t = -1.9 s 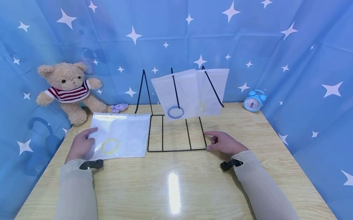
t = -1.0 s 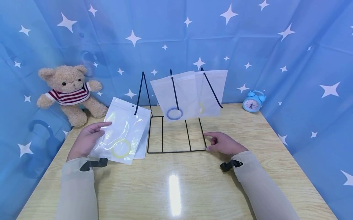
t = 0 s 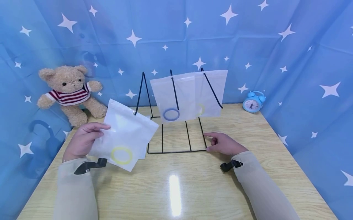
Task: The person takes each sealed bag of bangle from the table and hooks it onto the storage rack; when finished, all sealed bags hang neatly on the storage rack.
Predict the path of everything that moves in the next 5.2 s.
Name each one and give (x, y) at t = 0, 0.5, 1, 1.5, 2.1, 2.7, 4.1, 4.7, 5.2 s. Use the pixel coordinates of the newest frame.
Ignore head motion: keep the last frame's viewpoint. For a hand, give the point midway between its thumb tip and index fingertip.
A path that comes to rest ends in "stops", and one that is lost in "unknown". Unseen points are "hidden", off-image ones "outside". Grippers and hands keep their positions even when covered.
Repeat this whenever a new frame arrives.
sealed bag with yellow bangle: (123, 134) (121, 138) (126, 136) (128, 134) (130, 128) (136, 122) (141, 119) (140, 110) (140, 104)
left hand: (110, 130) (107, 133) (110, 132) (111, 131) (115, 125) (122, 125) (136, 134) (133, 127) (132, 124)

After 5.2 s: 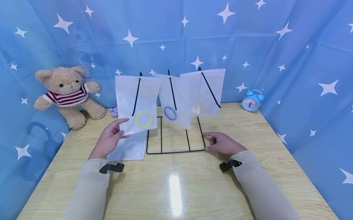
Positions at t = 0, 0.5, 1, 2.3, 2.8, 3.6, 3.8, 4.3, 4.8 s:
sealed bag with white bangle: (130, 145) (130, 145) (130, 145) (130, 145) (130, 145) (130, 139) stops
left hand: (130, 125) (127, 127) (120, 131) (125, 140) stops

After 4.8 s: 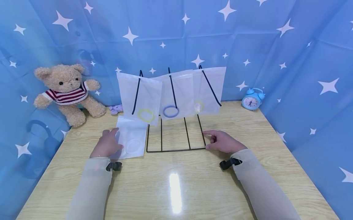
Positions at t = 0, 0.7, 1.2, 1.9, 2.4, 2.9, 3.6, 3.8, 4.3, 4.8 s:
sealed bag with white bangle: (130, 137) (129, 137) (128, 136) (132, 137) (128, 138) (125, 137) (123, 140) (122, 140) (114, 135) (101, 126)
left hand: (124, 138) (121, 138) (118, 138) (121, 133) (119, 133) (117, 132) (114, 130) (113, 128) (102, 125) (89, 121)

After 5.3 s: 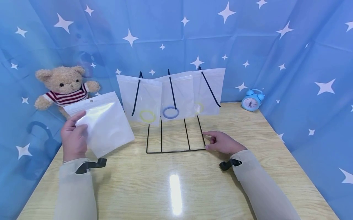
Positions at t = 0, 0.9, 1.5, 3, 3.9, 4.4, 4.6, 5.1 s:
sealed bag with white bangle: (101, 125) (113, 133) (129, 138) (137, 133) (142, 121) (142, 121) (141, 123) (139, 117)
left hand: (89, 118) (103, 121) (119, 125) (126, 122) (133, 125) (141, 136) (141, 136) (137, 128)

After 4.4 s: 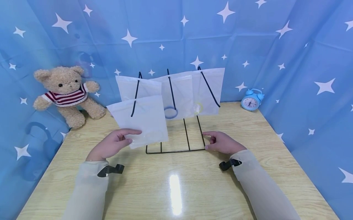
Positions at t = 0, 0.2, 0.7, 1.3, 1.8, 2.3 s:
sealed bag with white bangle: (141, 122) (141, 123) (138, 117) (138, 106) (139, 102) (139, 102)
left hand: (140, 136) (140, 136) (136, 128) (132, 122) (130, 123) (127, 125)

